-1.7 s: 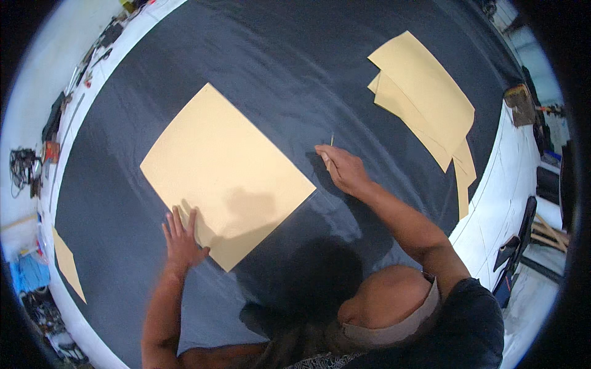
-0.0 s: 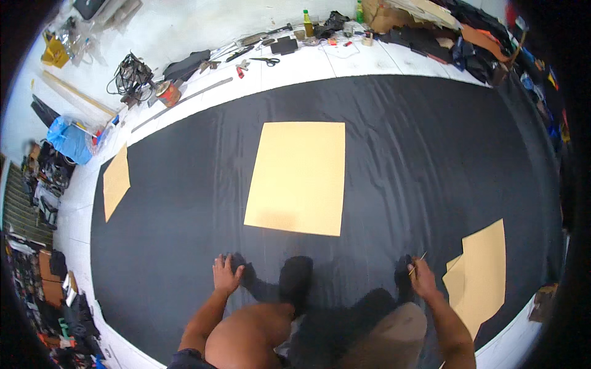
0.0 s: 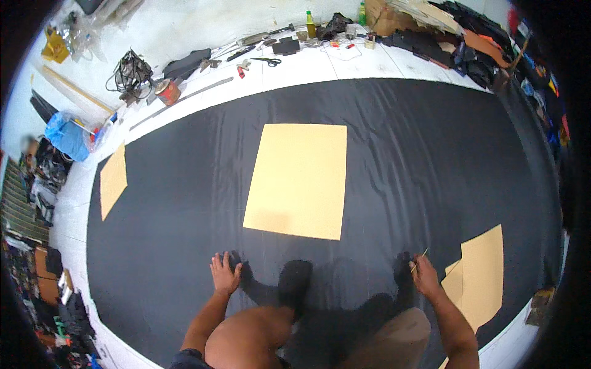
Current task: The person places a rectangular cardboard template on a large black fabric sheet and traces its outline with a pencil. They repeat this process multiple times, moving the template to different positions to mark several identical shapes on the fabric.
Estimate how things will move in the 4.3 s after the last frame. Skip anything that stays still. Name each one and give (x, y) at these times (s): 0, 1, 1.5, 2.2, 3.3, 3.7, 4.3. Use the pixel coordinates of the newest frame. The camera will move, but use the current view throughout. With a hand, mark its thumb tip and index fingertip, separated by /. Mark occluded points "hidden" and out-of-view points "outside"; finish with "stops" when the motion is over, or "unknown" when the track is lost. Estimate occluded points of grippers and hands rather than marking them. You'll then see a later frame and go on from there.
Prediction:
thin yellow pencil: (419, 260) (334, 187) (331, 187) (329, 175) (344, 131) (380, 184) (379, 185)
left hand: (240, 264)/(225, 253) (246, 265)/(228, 257) (242, 265)/(223, 256) (294, 208)/(289, 193) stops
right hand: (410, 265)/(414, 259) (326, 195)/(326, 183) (323, 194)/(323, 184) (320, 180)/(320, 168) (324, 134)/(333, 141) (364, 189)/(372, 180) (359, 194)/(370, 183)

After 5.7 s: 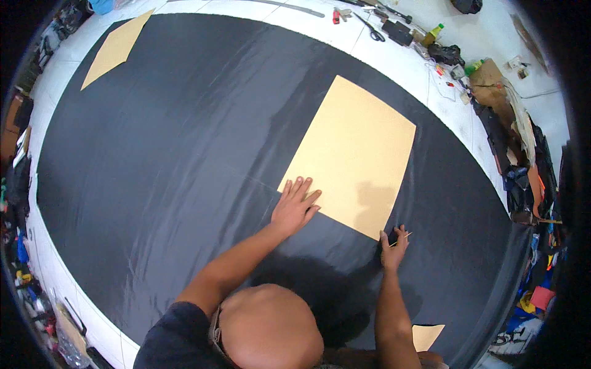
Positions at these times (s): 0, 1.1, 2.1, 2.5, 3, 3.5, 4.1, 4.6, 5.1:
thin yellow pencil: (400, 240) (400, 239) (400, 240) (398, 238) (398, 239) (397, 239) (368, 189) (368, 191) (373, 191)
left hand: (318, 208)/(319, 191) (318, 209)/(319, 191) (316, 208)/(318, 190) (313, 207)/(313, 189) (311, 207)/(312, 190) (311, 208)/(312, 191) (307, 211)/(311, 193) (364, 154)/(364, 131) (367, 156)/(363, 132)
right hand: (382, 234)/(395, 230) (383, 233)/(396, 228) (382, 234)/(394, 230) (378, 233)/(392, 228) (377, 233)/(391, 229) (380, 233)/(392, 228) (355, 190)/(360, 182) (354, 195)/(359, 186) (363, 196)/(369, 186)

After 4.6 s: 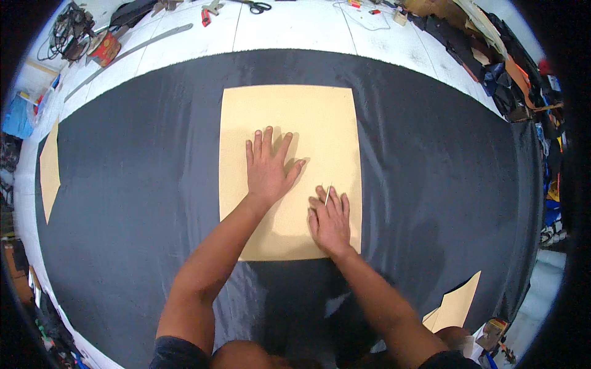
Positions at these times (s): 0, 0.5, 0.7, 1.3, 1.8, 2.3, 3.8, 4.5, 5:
thin yellow pencil: (326, 200) (331, 199) (331, 137) (234, 84) (249, 83) (268, 82) (342, 87) (362, 89) (356, 92)
right hand: (311, 213)/(313, 199) (322, 211)/(324, 195) (325, 146)/(327, 130) (231, 82)/(232, 85) (244, 84)/(246, 85) (265, 83)/(266, 83) (340, 87)/(341, 88) (356, 88)/(356, 90) (353, 94)/(356, 92)

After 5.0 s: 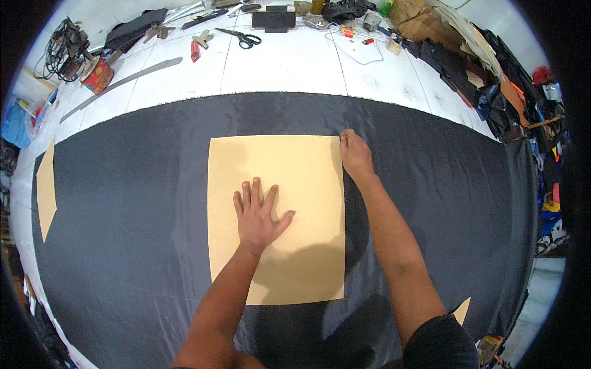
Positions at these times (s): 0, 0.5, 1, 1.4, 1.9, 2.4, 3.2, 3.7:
thin yellow pencil: (345, 136) (348, 153) (348, 202) (348, 240) (347, 276) (348, 294) (347, 272) (359, 168)
right hand: (343, 138)/(346, 135) (347, 158)/(347, 155) (347, 208)/(345, 202) (347, 249)/(345, 241) (346, 279)/(343, 272) (348, 297)/(346, 291) (346, 276)/(346, 270) (356, 169)/(353, 166)

